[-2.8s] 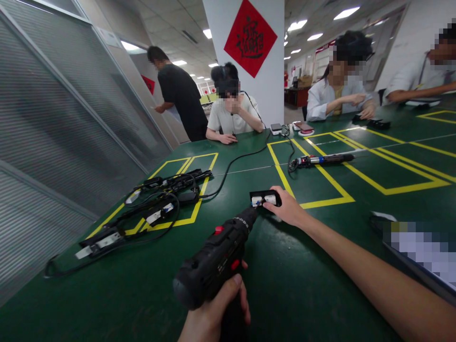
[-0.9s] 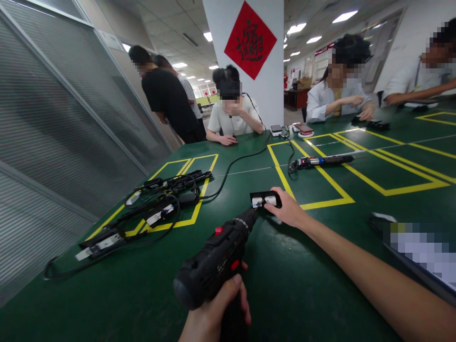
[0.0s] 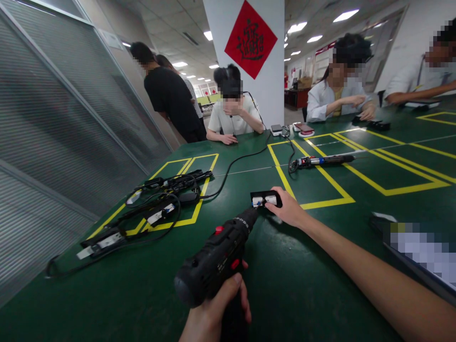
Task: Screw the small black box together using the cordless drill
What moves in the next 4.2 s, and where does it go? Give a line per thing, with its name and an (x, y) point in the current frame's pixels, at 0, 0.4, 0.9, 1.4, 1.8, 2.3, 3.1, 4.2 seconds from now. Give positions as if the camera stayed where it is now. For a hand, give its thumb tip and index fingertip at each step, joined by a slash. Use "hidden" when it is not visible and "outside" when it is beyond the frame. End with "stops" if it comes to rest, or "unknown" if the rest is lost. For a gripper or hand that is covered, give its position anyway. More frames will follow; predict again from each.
black and red cordless drill: (219, 258) (216, 261) (215, 270) (221, 270) (221, 265) stops
left hand: (242, 269)/(244, 265) (239, 271)/(243, 264) (240, 282)/(235, 271) (244, 284)/(242, 276) (244, 277)/(240, 268) (244, 278)/(240, 268) (244, 277)/(240, 267) (241, 274)/(242, 267)

